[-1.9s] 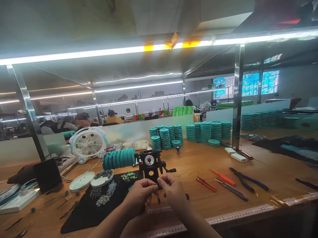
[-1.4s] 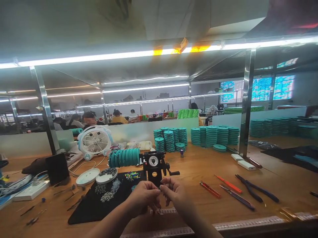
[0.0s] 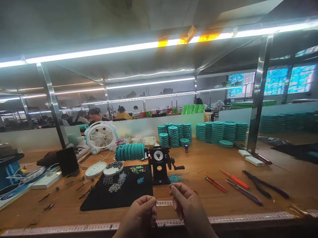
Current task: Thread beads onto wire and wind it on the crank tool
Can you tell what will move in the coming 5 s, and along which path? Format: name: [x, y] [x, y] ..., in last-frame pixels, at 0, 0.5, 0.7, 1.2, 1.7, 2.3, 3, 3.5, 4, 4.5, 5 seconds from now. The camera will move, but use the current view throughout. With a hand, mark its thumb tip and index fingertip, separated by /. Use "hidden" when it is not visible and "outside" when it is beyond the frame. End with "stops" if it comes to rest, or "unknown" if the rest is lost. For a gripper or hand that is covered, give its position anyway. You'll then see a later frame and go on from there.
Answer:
thin wire with small beads: [163, 196] [157, 204] [157, 203] [159, 203] [159, 202] [160, 204] [158, 205] [163, 207] [161, 218] [152, 205] [156, 204]
left hand: [157, 199]/[153, 205] [157, 204]/[154, 207] [159, 203]/[157, 208] [158, 203]/[156, 205] [158, 202]/[157, 206] [161, 205]/[156, 212] [163, 207]/[157, 215] [163, 211]/[158, 220] [163, 222]/[161, 233] [151, 201]/[149, 207] [156, 203]/[154, 204]
right hand: [171, 185]/[169, 191] [158, 209]/[160, 204] [158, 199]/[159, 207] [161, 194]/[164, 203] [160, 192]/[163, 201] [161, 193]/[163, 205] [158, 199]/[162, 208] [165, 197]/[166, 208] [161, 213]/[163, 224] [150, 205]/[152, 219] [153, 203]/[154, 219]

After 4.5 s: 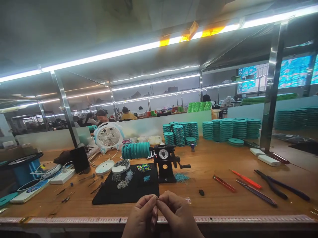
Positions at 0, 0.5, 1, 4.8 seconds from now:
thin wire with small beads: [158, 200] [161, 199] [161, 197] [168, 230]
right hand: [156, 200]/[158, 213] [158, 198]/[160, 213] [159, 198]/[160, 215] [171, 225]/[166, 237]

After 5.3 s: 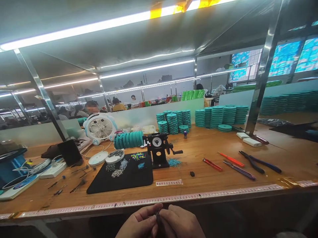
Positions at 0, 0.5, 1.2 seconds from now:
thin wire with small beads: [158, 214] [158, 210] [159, 227]
left hand: [157, 218]/[161, 208] [156, 210]/[153, 218] [158, 219]/[155, 229]

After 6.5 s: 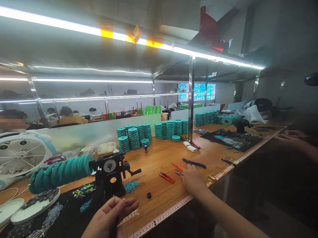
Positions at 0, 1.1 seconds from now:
thin wire with small beads: [119, 200] [142, 192]
purple-handled thread snips: [181, 174] [148, 180]
left hand: [132, 195]/[127, 203] [145, 169]/[141, 173]
right hand: [185, 172]/[183, 174] [149, 170]/[148, 188]

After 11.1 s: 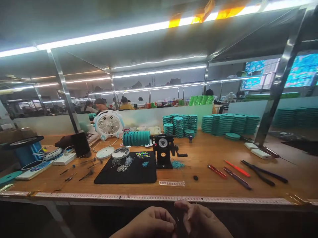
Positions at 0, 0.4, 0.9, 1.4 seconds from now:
thin wire with small beads: [177, 221] [180, 202] [189, 200] [185, 191]
left hand: [174, 230]/[174, 229] [181, 212]/[184, 214] [186, 205]/[187, 209] [187, 210]/[186, 210]

